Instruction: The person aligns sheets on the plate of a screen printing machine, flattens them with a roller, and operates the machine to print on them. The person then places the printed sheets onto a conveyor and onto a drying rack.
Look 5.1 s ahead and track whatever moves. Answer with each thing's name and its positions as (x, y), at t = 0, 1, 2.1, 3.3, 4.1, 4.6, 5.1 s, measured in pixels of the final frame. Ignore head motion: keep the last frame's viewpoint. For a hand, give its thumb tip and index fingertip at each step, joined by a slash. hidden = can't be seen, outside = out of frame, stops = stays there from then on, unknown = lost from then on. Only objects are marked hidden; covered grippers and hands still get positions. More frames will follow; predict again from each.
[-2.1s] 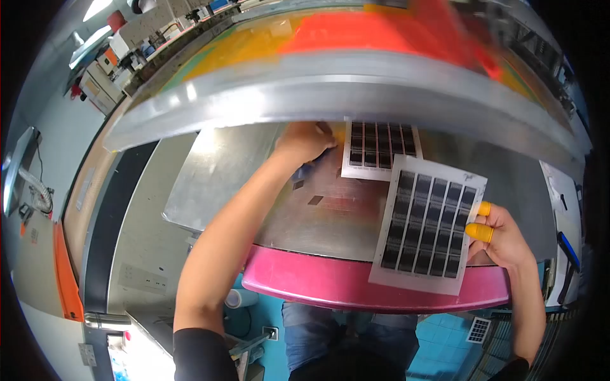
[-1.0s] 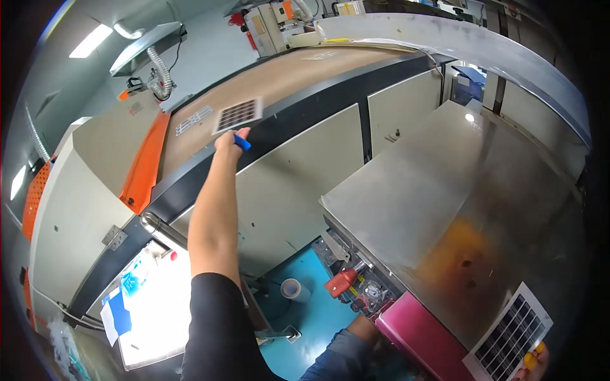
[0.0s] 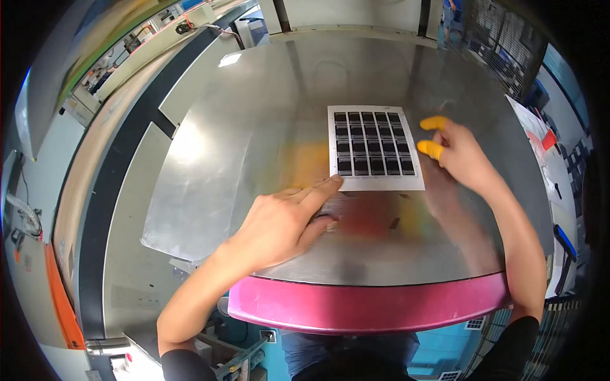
white sheet with black printed grid: (374, 147) (374, 153) (373, 153) (371, 155) (410, 164) hidden hidden
blue roller with black handle: (565, 248) (565, 248) (565, 248) (502, 146) (566, 238) (570, 251) (570, 251)
small blue craft knife: (232, 207) (304, 229) hidden hidden hidden hidden hidden
left hand: (326, 222)/(340, 178) (318, 232)/(332, 188) (328, 227)/(338, 193) (319, 216)/(331, 187) (279, 341)/(279, 329) (398, 359)/(396, 355) unknown
right hand: (426, 144)/(427, 133) (435, 222)/(416, 200) (434, 223)/(416, 203) (534, 179)/(538, 157) (568, 256)/(575, 245) (543, 314)/(547, 312) unknown

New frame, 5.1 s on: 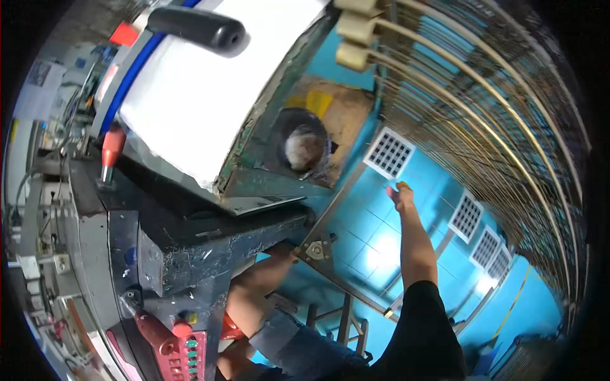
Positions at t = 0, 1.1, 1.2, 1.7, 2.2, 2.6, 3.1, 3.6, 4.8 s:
white sheet with black printed grid: hidden hidden hidden hidden (98, 367) outside outside hidden hidden
white sheet with black printed grid: (389, 152) (302, 337) (297, 347) (293, 298) (211, 260) (216, 233) (170, 211) (142, 223) (131, 275)
small blue craft knife: hidden hidden hidden outside (120, 360) (124, 374) outside outside hidden

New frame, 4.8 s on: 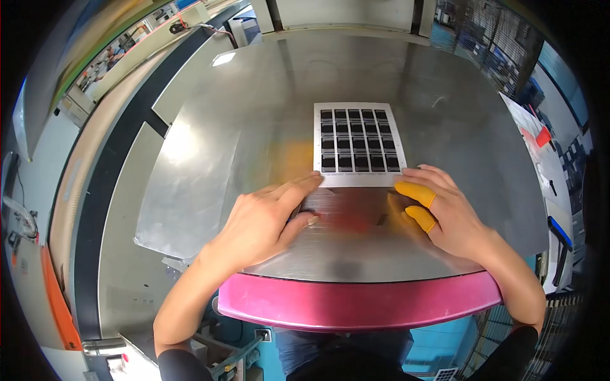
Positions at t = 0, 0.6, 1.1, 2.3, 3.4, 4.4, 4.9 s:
white sheet with black printed grid: (357, 143) (354, 142) (353, 143) (350, 145) (354, 146) (345, 146) (343, 146)
small blue craft knife: hidden (293, 217) (292, 218) (289, 219) hidden (286, 222) (280, 219)
left hand: (307, 218)/(319, 177) (307, 219)/(319, 180) (305, 220)/(315, 182) (305, 219)/(311, 183) (306, 224)/(315, 184) (301, 225)/(307, 188) (297, 221)/(301, 172)
right hand: (417, 210)/(403, 188) (415, 213)/(400, 191) (411, 213)/(399, 190) (408, 217)/(397, 195) (410, 216)/(396, 192) (406, 218)/(393, 196) (406, 218)/(392, 195)

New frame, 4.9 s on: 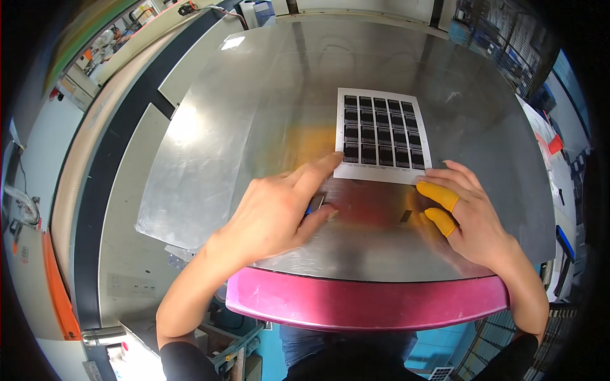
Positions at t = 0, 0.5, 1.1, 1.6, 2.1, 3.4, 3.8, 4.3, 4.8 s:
blue roller with black handle: (565, 249) (565, 249) (565, 249) (564, 243) (531, 169) (565, 252) stops
small blue craft knife: (311, 209) hidden hidden (310, 213) (321, 215) hidden hidden hidden outside
left hand: (328, 211)/(337, 159) (328, 210)/(343, 171) (323, 209)/(341, 173) (329, 207)/(342, 172) (334, 215)/(352, 180) (438, 369)/(438, 366) (405, 339)/(402, 334) (404, 359)/(399, 359) (445, 380)/(435, 379)
right hand: (437, 214)/(426, 190) (438, 214)/(427, 191) (438, 219)/(430, 196) (566, 246)/(570, 241) (555, 208)/(560, 189) (494, 346)/(499, 345) outside outside outside

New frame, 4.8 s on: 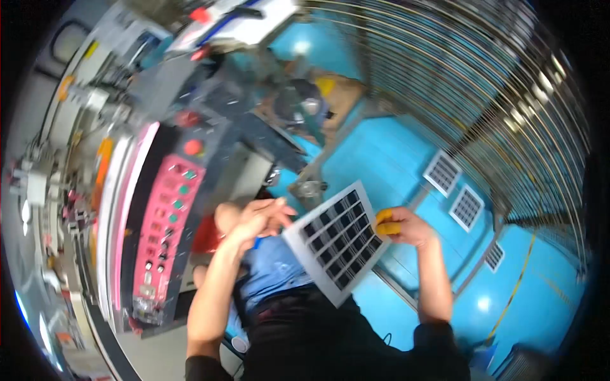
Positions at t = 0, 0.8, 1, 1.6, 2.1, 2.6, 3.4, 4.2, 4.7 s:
white sheet with black printed grid: hidden hidden hidden (77, 224) (58, 291) (63, 337) outside (71, 338) hidden
white sheet with black printed grid: (338, 242) (117, 260) (112, 246) (111, 216) (125, 207) (126, 202) (128, 195) (92, 212) (88, 215)
small blue craft knife: (257, 241) (117, 306) (97, 296) (111, 243) hidden hidden outside (98, 256) hidden
left hand: (283, 203)/(289, 214) (110, 295)/(117, 295) (90, 280)/(97, 283) (97, 222)/(100, 221) (84, 300)/(88, 300) (96, 338)/(98, 337) outside (100, 251)/(92, 240) (103, 245)/(93, 234)
right hand: (381, 227)/(377, 226) (138, 232)/(137, 232) (118, 212)/(118, 211) (117, 187)/(115, 189) (120, 182)/(120, 180) (115, 183)/(118, 182) (121, 177)/(125, 174) (99, 185)/(102, 186) (102, 191)/(97, 191)

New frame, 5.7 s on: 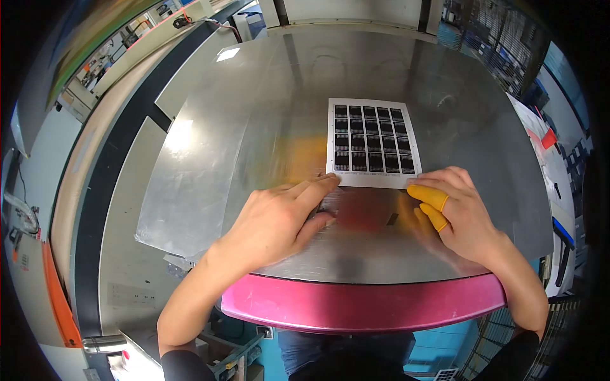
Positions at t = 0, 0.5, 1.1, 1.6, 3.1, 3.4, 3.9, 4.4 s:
blue roller with black handle: (563, 238) (563, 238) (563, 238) (566, 188) (567, 264) stops
left hand: (324, 219)/(335, 179) (323, 220)/(334, 181) (308, 203)/(312, 165) (309, 205)/(321, 172) unknown
right hand: (438, 209)/(417, 191) (436, 211)/(417, 195) (547, 187)/(548, 180) (566, 222)/(570, 209) unknown

